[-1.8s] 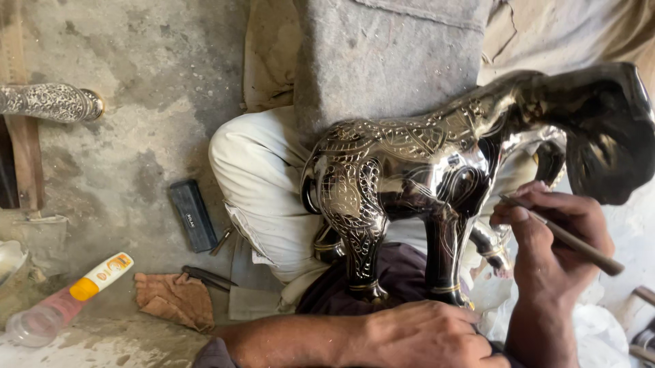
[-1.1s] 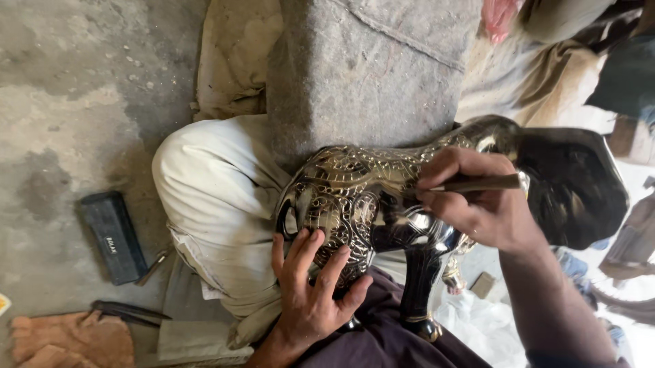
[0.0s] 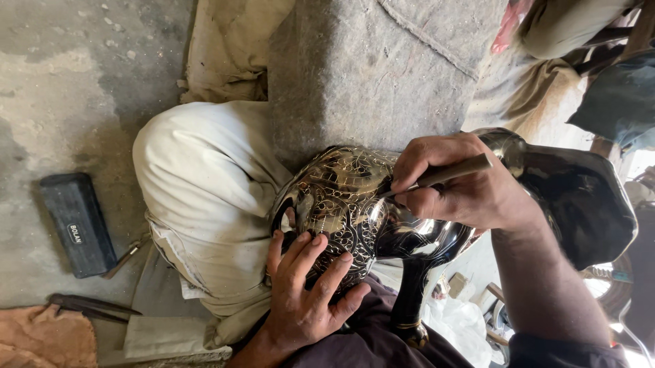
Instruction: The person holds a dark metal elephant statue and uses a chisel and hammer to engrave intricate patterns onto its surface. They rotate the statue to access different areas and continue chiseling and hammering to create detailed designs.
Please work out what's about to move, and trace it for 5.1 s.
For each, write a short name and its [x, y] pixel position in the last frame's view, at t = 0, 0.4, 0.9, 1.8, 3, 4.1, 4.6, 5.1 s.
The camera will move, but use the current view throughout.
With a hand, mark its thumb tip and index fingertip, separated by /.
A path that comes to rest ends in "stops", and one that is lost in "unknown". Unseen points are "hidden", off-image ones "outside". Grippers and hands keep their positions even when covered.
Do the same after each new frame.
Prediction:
dark engraved metal elephant statue: [409, 210] [405, 211] [418, 200] [419, 195] stops
thin metal chisel: [440, 176] [443, 177] [472, 249] [480, 241] [464, 244] [462, 255] [460, 251] [448, 251]
right hand: [407, 197]/[407, 197] [405, 194]/[413, 200] [439, 231]/[445, 227] [444, 223]/[448, 225] [426, 229]/[434, 231] [434, 231]/[438, 235] [428, 227]/[435, 231] [421, 222]/[429, 228]

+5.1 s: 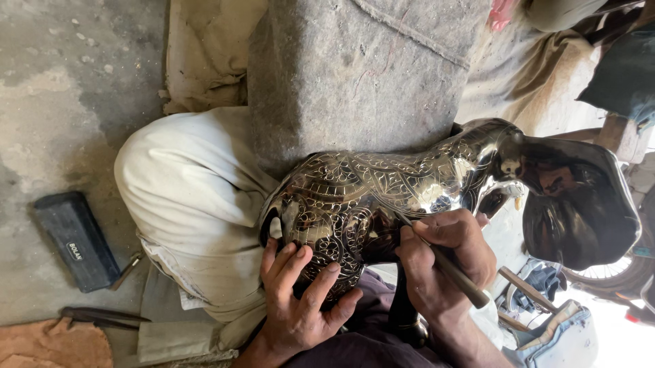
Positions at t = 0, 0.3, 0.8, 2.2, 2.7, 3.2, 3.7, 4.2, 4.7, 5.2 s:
dark engraved metal elephant statue: [411, 194] [410, 193] [412, 191] [394, 214] [393, 217] [389, 218] [382, 211] [379, 210] [393, 207] [401, 201]
thin metal chisel: [443, 260] [440, 262] [437, 257] [424, 168] [424, 167] [423, 161] [414, 156] [412, 154] [502, 192] [428, 287]
right hand: [414, 229]/[422, 235] [406, 225]/[418, 233] [397, 239]/[410, 235] [391, 191]/[394, 182] [390, 183]/[395, 187] [396, 190]/[408, 194] [386, 187]/[418, 194] [393, 186]/[413, 196] [442, 201]/[442, 196] [408, 254]/[421, 263]

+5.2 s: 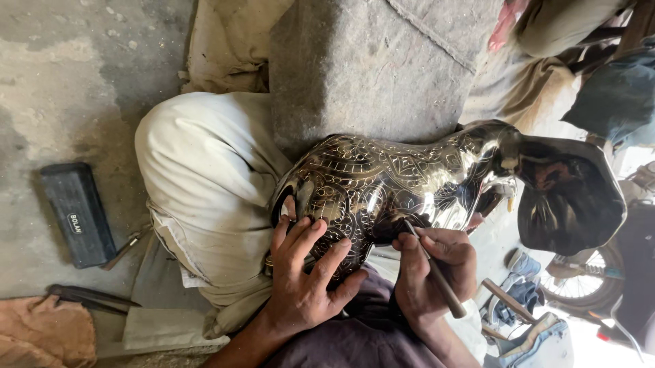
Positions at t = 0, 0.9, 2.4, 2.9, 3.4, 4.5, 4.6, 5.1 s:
thin metal chisel: [435, 269] [431, 265] [482, 220] [478, 221] [487, 227] [469, 255] stops
right hand: [417, 238]/[429, 247] [406, 231]/[417, 241] [437, 221]/[450, 214] [431, 213]/[443, 220] [436, 216]/[455, 221] [442, 225]/[450, 229] stops

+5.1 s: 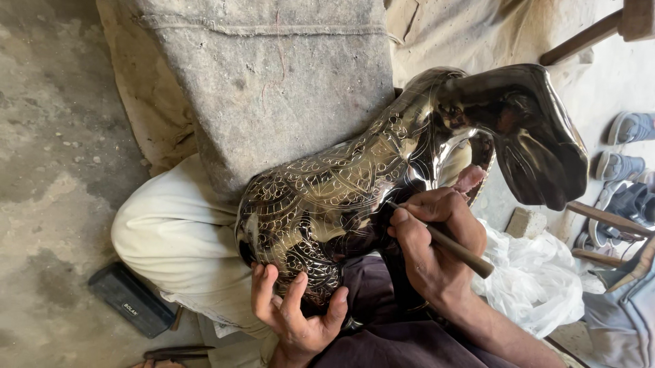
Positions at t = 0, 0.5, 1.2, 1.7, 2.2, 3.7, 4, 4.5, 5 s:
dark engraved metal elephant statue: [374, 184] [371, 188] [374, 187] [372, 184] [373, 183] [396, 205] [350, 194] [399, 215] [447, 236]
thin metal chisel: [441, 239] [434, 257] [424, 263] [480, 235] hidden hidden hidden hidden hidden
left hand: [343, 293]/[298, 275] [342, 294]/[298, 277] [344, 292]/[299, 275] [345, 290]/[301, 271] [334, 309]/[301, 302] outside/[251, 357] [298, 303]/[238, 268] outside outside/[486, 290]
right hand: [403, 210]/[417, 216] [394, 221]/[411, 230] [382, 230]/[400, 235] [443, 224]/[446, 228] [632, 110]/[635, 99] [590, 288]/[576, 233] [469, 215]/[440, 223] [561, 239]/[531, 232] [638, 285]/[597, 275]

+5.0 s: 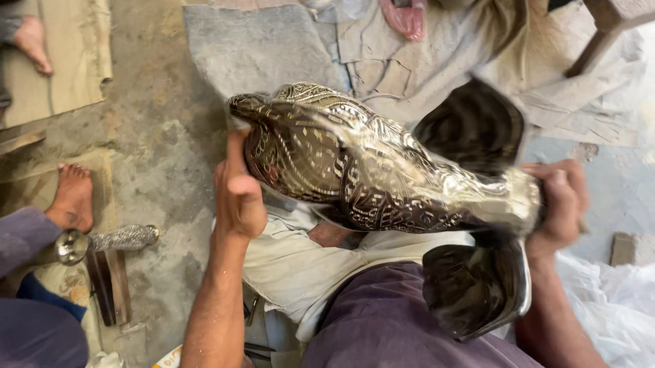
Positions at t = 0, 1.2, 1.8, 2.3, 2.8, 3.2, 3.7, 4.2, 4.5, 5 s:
dark engraved metal elephant statue: [374, 174] [343, 170] [339, 160] [347, 163] stops
thin metal chisel: hidden hidden [490, 152] [359, 199] [277, 167] [295, 144] [329, 142] [338, 128] [364, 132] [394, 154]
wooden stick mallet: [478, 199] [478, 199] [478, 199] [478, 199] [487, 203] [519, 157] [420, 88] [413, 81] [447, 140] [477, 164]
left hand: [239, 184]/[249, 113] [279, 107]/[260, 93] [285, 106]/[259, 100] [371, 190]/[367, 182] [293, 163]/[270, 157] [314, 149]/[295, 135] [347, 145]/[330, 134] [356, 140]/[341, 123] [364, 146]/[369, 117] [366, 153]/[389, 144]
right hand: [557, 183]/[528, 189] [426, 174]/[432, 165] [468, 140]/[461, 138] [414, 201]/[421, 177] [472, 212]/[498, 211] [493, 182]/[518, 176] [423, 115]/[437, 93] [434, 99]/[438, 87] [454, 146]/[463, 131] [451, 154]/[465, 145]

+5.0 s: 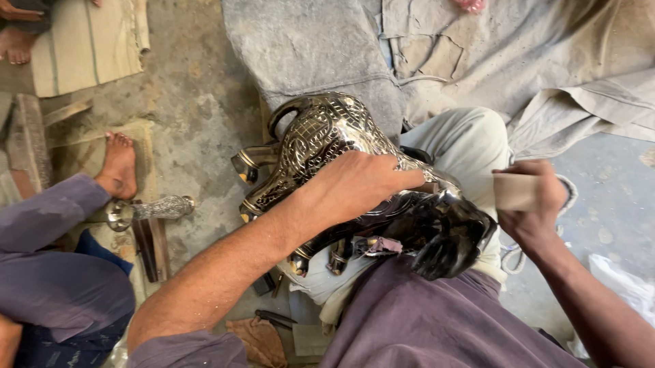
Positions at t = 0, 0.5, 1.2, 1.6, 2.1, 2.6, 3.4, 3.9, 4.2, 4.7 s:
thin metal chisel: [422, 186] [396, 160] [405, 160] [356, 151] [340, 164] [347, 156] [366, 156] [380, 161] [408, 166] [408, 181]
wooden stick mallet: [524, 192] [485, 166] [485, 165] [425, 103] [449, 118] [377, 88] [474, 96] [472, 129] [487, 148] [467, 172]
left hand: [391, 182]/[417, 174] [395, 178]/[403, 149] [385, 168]/[406, 150] [365, 169]/[355, 142] [359, 168]/[344, 168] [365, 167]/[350, 163] [379, 171]/[366, 149] [381, 178]/[380, 148] [385, 181]/[400, 159] [386, 183]/[393, 170]
right hand: [493, 178]/[511, 170] [498, 179]/[492, 160] [496, 172]/[506, 163] [481, 123]/[480, 108] [464, 112]/[459, 112] [448, 98]/[437, 87] [470, 128]/[472, 115] [491, 143]/[492, 121] [487, 161]/[497, 150] [481, 165]/[494, 154]

